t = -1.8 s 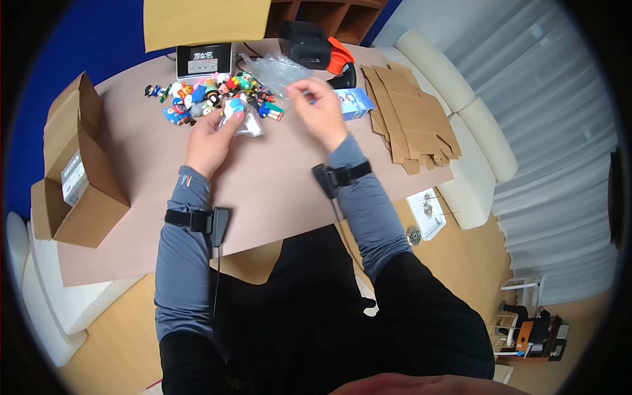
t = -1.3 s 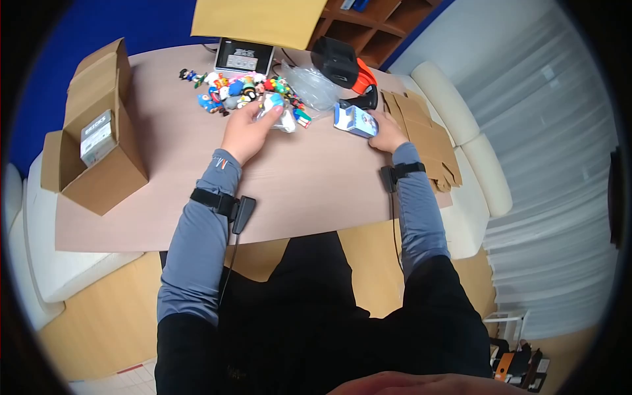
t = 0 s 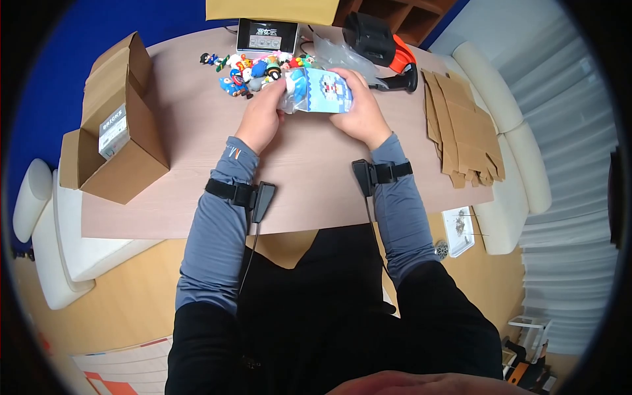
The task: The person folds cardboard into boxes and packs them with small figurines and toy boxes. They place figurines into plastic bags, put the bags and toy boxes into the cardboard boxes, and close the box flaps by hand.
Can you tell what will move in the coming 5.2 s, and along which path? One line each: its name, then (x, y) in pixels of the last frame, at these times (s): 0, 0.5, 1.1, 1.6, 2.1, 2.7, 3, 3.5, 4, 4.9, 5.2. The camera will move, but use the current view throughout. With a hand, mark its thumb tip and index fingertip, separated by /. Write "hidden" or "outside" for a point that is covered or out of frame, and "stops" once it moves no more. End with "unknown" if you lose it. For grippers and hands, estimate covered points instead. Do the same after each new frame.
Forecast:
bagged blue and white figurine: (294, 90) (283, 91) (284, 100) hidden hidden hidden hidden hidden hidden hidden hidden
blue toy box: (327, 91) (317, 92) (313, 104) (307, 131) (298, 141) (294, 123) (308, 94) (315, 90) (306, 90) (285, 78) (299, 83)
left hand: (288, 85)/(296, 92) (288, 92)/(283, 75) (284, 83)/(276, 69) (283, 75)/(291, 75) (247, 75)/(258, 89) (224, 78)/(245, 86) (267, 75)/(284, 86) (281, 84)/(283, 82) (296, 87)/(278, 68) (265, 74)/(258, 61) (281, 83)/(272, 65)
right hand: (337, 110)/(332, 74) (330, 112)/(323, 73) (339, 82)/(329, 72) (326, 84)/(317, 77) (322, 101)/(310, 97) (308, 135)/(301, 112) (327, 85)/(319, 82) (339, 79)/(328, 76) (333, 82)/(320, 74) (339, 81)/(334, 84) (319, 97)/(316, 91)

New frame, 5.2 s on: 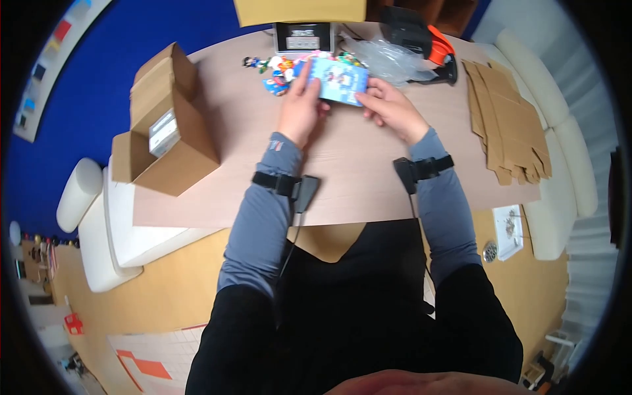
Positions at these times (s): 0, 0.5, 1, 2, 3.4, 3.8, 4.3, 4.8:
blue toy box: (338, 81) (276, 80) (133, 141) (168, 144) (239, 135) (249, 131) (245, 139) hidden
brown cardboard box: (171, 148) (171, 148) (171, 148) (171, 148) (231, 142) (238, 138) (238, 143) (245, 140)
left hand: (319, 81)/(310, 64) (265, 91)/(239, 56) (126, 148)/(110, 132) (156, 154)/(153, 135) (187, 120)/(170, 109) (197, 123)/(160, 98) (216, 147)/(176, 92) (229, 152)/(234, 127)
right hand: (358, 93)/(356, 87) (363, 88)/(356, 83) (361, 90)/(355, 88) (361, 89)/(355, 88) (357, 95)/(352, 95) (328, 103)/(315, 91) (274, 135)/(258, 111) (282, 143)/(273, 91)

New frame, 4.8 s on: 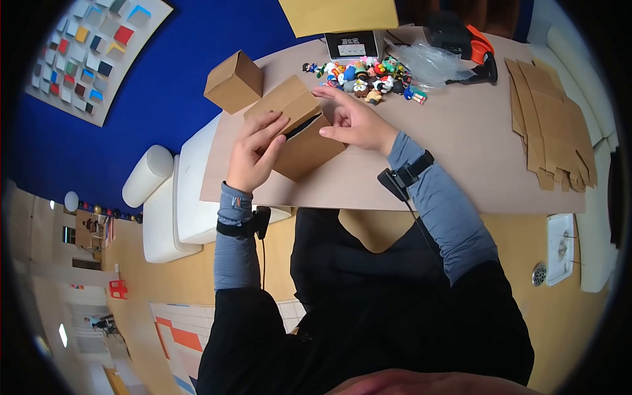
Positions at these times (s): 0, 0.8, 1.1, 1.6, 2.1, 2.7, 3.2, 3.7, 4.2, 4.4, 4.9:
brown cardboard box: (296, 130) (296, 128) (288, 120) (235, 120) (221, 119) stops
brown cardboard box: (559, 125) (559, 125) (559, 125) (559, 125) (559, 125) (559, 125) (559, 125) (560, 124) (562, 122) (562, 108) (434, 141)
left hand: (281, 138)/(285, 119) (322, 136)/(306, 114) (323, 111)/(303, 103) (242, 115)/(230, 107) (272, 105)/(261, 94) (338, 95)/(341, 96) (347, 97)/(350, 98) (348, 98)/(351, 100) (349, 98)/(352, 101) (350, 98)/(352, 102) (352, 98)/(353, 89)
right hand: (324, 133)/(318, 92) (330, 133)/(319, 102) (331, 130)/(320, 103) (334, 132)/(326, 115) (336, 135)/(333, 128) (340, 128)/(342, 129) (516, 114)/(520, 108) (550, 151)/(564, 166) (565, 142)/(579, 144) (589, 125)/(598, 125) (492, 62)/(477, 47)

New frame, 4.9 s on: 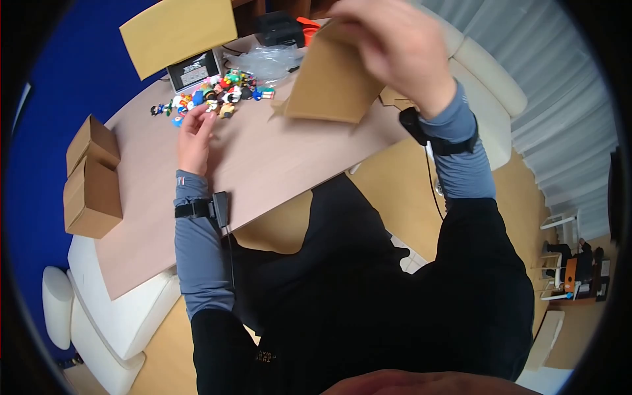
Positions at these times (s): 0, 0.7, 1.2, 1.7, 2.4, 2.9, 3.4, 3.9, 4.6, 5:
brown cardboard box: (334, 77) (225, 127) (218, 131) (228, 128) (223, 130) (226, 130) (228, 132) (215, 131) (177, 199) (111, 183)
left hand: (211, 114)/(208, 107) (214, 135)/(214, 130) (195, 128)/(188, 143) (215, 128)/(179, 96) (212, 127)/(164, 86) (222, 128)/(171, 77) (211, 123)/(196, 108) (170, 130)/(181, 131) (111, 218)/(125, 214) (87, 210)/(87, 211)
right hand: (353, 18)/(341, 9) (227, 54)/(235, 30) (247, 66)/(239, 48) (234, 102)/(227, 90) (230, 102)/(226, 60) (223, 92)/(224, 56) (233, 80)/(232, 76) (230, 101)/(233, 82) (234, 242)/(204, 258) (270, 180)/(246, 168)

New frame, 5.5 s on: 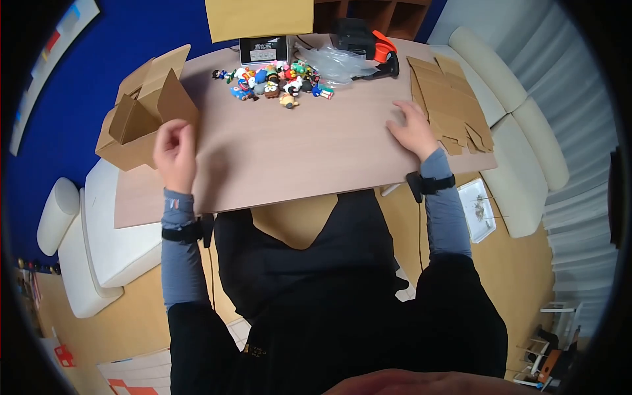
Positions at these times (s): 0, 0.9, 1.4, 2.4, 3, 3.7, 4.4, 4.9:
clear plastic bag: hidden (318, 53) (313, 73) (309, 88) (303, 90) (305, 97) stops
tan and yellow figurine: (287, 101) (287, 101) (287, 101) (297, 83) (294, 82) (292, 84) (290, 82) (289, 79)
left hand: (186, 125)/(185, 124) (282, 79)/(285, 82) (279, 85)/(270, 91) (287, 80)/(295, 84) (294, 88)/(289, 86) (294, 93)/(288, 85) (289, 94)/(285, 79) (282, 86)/(276, 70)
right hand: (391, 123)/(395, 103) (339, 60)/(334, 58) (320, 67)/(320, 69) (308, 83)/(310, 83) (301, 90)/(306, 94) (301, 85)/(305, 87) (299, 82)/(301, 91) (305, 73)/(301, 86)

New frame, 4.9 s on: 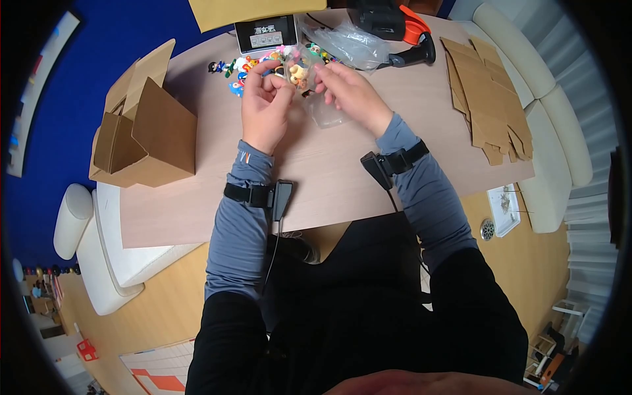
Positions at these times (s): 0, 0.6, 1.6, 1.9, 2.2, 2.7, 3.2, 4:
tan and yellow figurine: (298, 76) (308, 84) (333, 93) (332, 95) (329, 96) (327, 98) (327, 98) (324, 102)
brown owl figurine: hidden hidden (278, 84) (280, 87) (277, 93) (276, 90) (261, 85) (301, 85)
left hand: (290, 86)/(280, 64) (298, 92)/(291, 66) (271, 91)/(256, 82) (293, 98)/(280, 78) (292, 101)/(279, 89) (291, 103)/(275, 84) (276, 82)/(265, 83) (303, 88)/(299, 78)
right hand: (320, 67)/(316, 82) (308, 82)/(316, 98) (337, 60)/(335, 72) (331, 63)/(330, 75) (328, 66)/(327, 77) (325, 69)/(325, 80) (323, 70)/(325, 80) (315, 81)/(317, 95)

